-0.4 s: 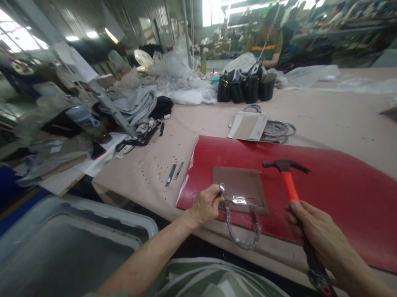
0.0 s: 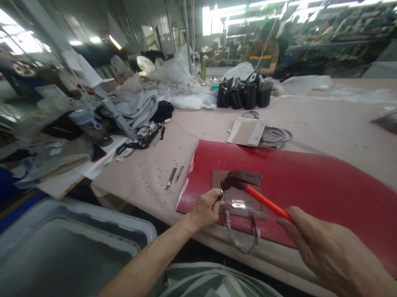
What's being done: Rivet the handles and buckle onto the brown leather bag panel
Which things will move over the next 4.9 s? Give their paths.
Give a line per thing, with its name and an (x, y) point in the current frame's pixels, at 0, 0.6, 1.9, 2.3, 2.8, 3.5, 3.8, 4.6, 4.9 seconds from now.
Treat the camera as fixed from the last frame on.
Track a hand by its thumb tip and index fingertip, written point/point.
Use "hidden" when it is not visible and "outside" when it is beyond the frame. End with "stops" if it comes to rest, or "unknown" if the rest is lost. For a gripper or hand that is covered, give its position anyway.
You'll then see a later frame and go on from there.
claw hammer with orange and black handle: (287, 216) (276, 220) (304, 215) stops
brown leather bag panel with handle and buckle: (238, 196) (238, 196) (230, 190) (232, 193) (229, 192) stops
metal punch tool with white tape: (221, 196) (221, 197) (229, 190) (233, 198) (231, 202) (236, 207) (236, 206) (238, 215) (244, 226)
left hand: (219, 201)/(225, 198) (219, 200)/(224, 199) (240, 196)/(240, 194) (243, 203)/(244, 201) (241, 206)/(244, 203) (244, 209)/(247, 205) (245, 209)/(247, 205) (243, 213)/(249, 208) (244, 217)/(250, 212)
right hand: (290, 220)/(299, 233) (288, 223)/(290, 236) (250, 213)/(254, 207) (249, 218)/(257, 217) (252, 219)/(251, 211) (253, 218)/(251, 212) stops

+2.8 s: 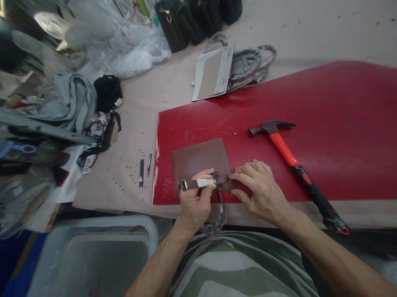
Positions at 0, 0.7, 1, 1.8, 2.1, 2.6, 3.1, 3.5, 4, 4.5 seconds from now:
metal punch tool with white tape: (198, 183) (205, 187) (206, 185) (208, 196) (215, 208) (221, 213) (210, 194) (211, 188) (214, 180) (215, 178)
left hand: (212, 182)/(214, 178) (216, 185)/(218, 180) (217, 184)/(218, 179) (216, 190)/(219, 184) (217, 194)/(221, 188) (220, 196)/(225, 188) (217, 186)/(221, 178) (218, 183)/(222, 178) stops
right hand: (233, 188)/(230, 180) (233, 186)/(230, 181) (233, 187)/(230, 181) (234, 186)/(231, 181) (234, 185)/(230, 181) (235, 185)/(230, 180) (235, 183)/(230, 180) (235, 184)/(231, 181) (241, 184)/(237, 178) (282, 167)/(290, 154)

